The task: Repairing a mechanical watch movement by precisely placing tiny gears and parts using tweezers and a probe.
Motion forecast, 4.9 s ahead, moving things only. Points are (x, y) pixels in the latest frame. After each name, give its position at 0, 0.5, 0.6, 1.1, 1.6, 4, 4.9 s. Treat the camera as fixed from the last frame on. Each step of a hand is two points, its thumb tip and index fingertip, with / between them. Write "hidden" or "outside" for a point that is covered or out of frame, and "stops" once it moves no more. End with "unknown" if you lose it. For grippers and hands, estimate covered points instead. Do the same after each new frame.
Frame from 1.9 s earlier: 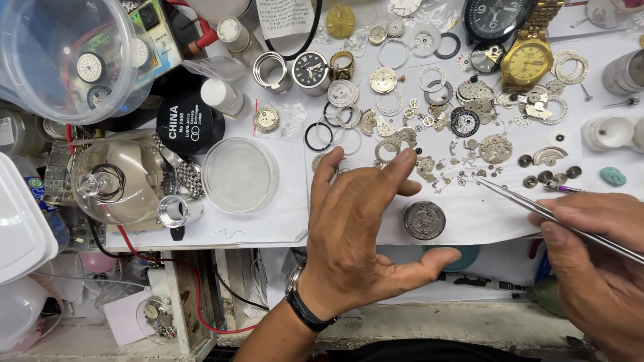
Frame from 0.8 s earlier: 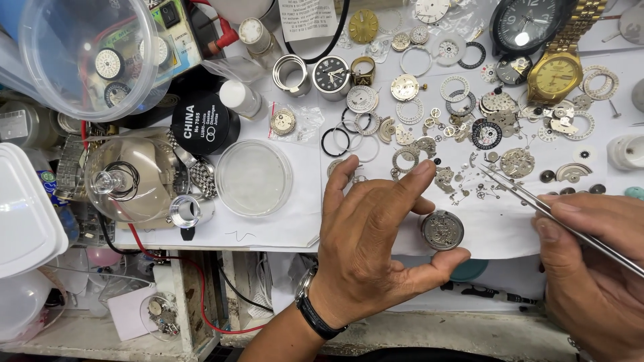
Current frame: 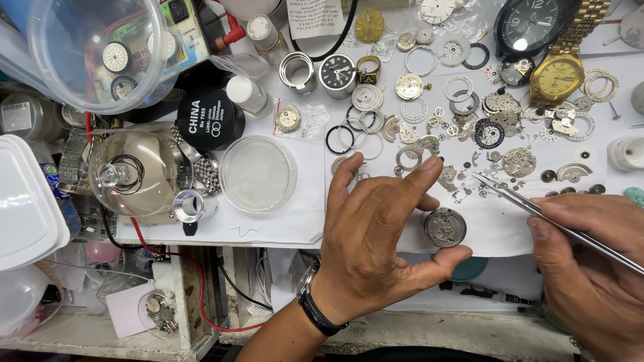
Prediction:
steel tweezers: (563, 225) (566, 228) (568, 228) (554, 258) (551, 269) (556, 353) (598, 250)
small screwdriver with purple band: (597, 211) (597, 211) (597, 211) (597, 211) (597, 211) (482, 315) (392, 241)
left hand: (468, 240)/(429, 169) (469, 242)/(430, 172) (469, 248)/(432, 172) (465, 236)/(412, 168) (459, 229)/(420, 170) outside/(505, 330) (421, 260)/(402, 240)
right hand: (540, 217)/(553, 210) (544, 217)/(557, 212) (546, 218)/(560, 214) (561, 261)/(572, 259) (547, 267)/(559, 268) (503, 349)/(511, 341) (596, 277)/(598, 218)

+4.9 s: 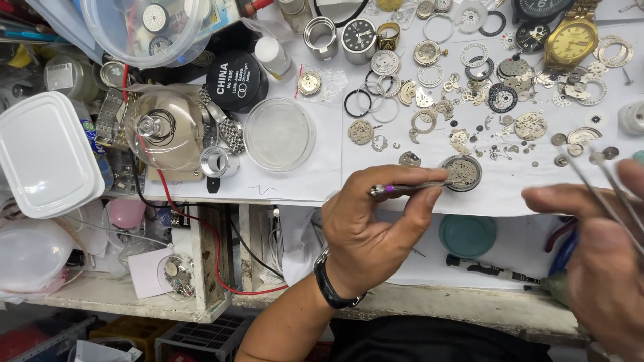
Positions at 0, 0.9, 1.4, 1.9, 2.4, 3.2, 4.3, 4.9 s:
steel tweezers: (609, 201) (571, 220) (573, 223) (575, 225) stops
small screwdriver with purple band: (409, 187) (419, 188) stops
left hand: (438, 194)/(421, 174) (441, 188)/(432, 172) (442, 188)/(432, 171) (442, 188)/(434, 173) stops
right hand: (606, 224)/(611, 173) (531, 204)/(528, 195) (523, 204)/(522, 194) (525, 205)/(523, 197) (519, 206)/(520, 198) stops

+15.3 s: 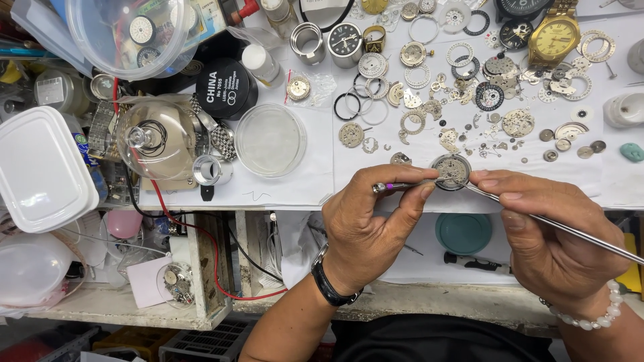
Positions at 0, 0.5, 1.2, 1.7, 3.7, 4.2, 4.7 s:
steel tweezers: (558, 224) (558, 224) (556, 222) (557, 221) hidden hidden outside
small screwdriver with purple band: (406, 185) (405, 184) (408, 183) (410, 183) outside stops
watch movement in round metal holder: (451, 172) (451, 172) (451, 172) (451, 172) (452, 181) (456, 188) (448, 183)
left hand: (428, 187)/(416, 170) (427, 186)/(415, 169) (426, 186)/(414, 170) (425, 187)/(414, 171) (471, 202)/(443, 135) (471, 202)/(443, 156) (459, 201)/(432, 143)

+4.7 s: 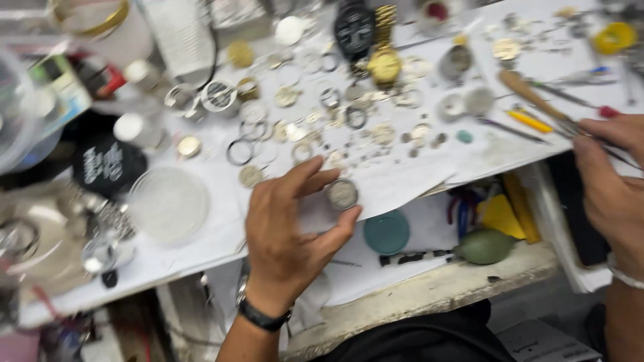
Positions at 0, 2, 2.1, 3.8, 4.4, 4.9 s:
yellow-handled probe: (529, 121) (515, 149) (485, 158) hidden (391, 204) (386, 205)
right hand: (585, 135)/(585, 125) (517, 167)/(517, 154) (477, 175)/(486, 149) unknown

